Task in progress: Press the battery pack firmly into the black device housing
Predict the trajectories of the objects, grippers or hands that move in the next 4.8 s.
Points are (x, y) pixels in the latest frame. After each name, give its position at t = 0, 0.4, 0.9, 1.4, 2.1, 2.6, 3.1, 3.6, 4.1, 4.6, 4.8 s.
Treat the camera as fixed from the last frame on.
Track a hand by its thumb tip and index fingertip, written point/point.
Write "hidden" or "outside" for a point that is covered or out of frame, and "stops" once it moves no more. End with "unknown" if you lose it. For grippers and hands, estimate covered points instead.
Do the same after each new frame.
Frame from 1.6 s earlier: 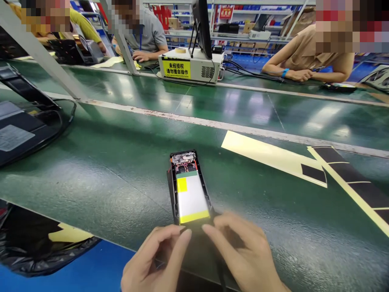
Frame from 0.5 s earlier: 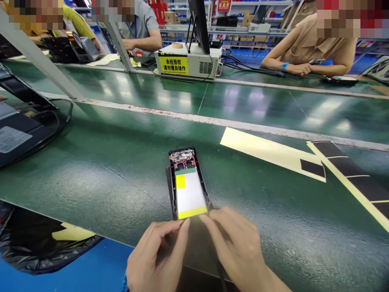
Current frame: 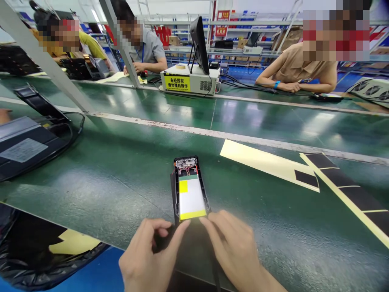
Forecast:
black device housing with battery pack: (190, 189) (188, 189) (181, 185) (190, 227) (192, 226) (186, 234) (181, 237) (179, 239) (179, 236) stops
left hand: (184, 223)/(169, 225) (182, 223)/(182, 212) (171, 142)/(174, 145) (161, 210)/(161, 197) (174, 219)/(183, 197) (168, 262)/(177, 216) (161, 243)/(171, 220) (160, 248)/(163, 226) (156, 266)/(169, 269) (159, 270)/(163, 266) (145, 265)/(163, 264)
right hand: (207, 220)/(207, 231) (198, 218)/(215, 210) (169, 201)/(178, 187) (192, 244)/(198, 211) (186, 241)/(197, 210) (186, 255)/(192, 219) (181, 254)/(188, 218) (185, 242)/(183, 218) (182, 237)/(181, 217) (182, 237)/(183, 221) (182, 236)/(183, 221)

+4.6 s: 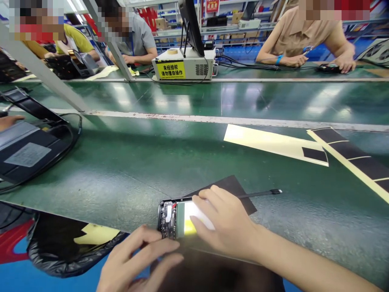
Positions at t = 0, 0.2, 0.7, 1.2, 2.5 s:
left hand: (176, 249)/(180, 245) (163, 246)/(179, 244) (161, 245)/(176, 241) (160, 248)/(171, 241) (173, 238)/(183, 225)

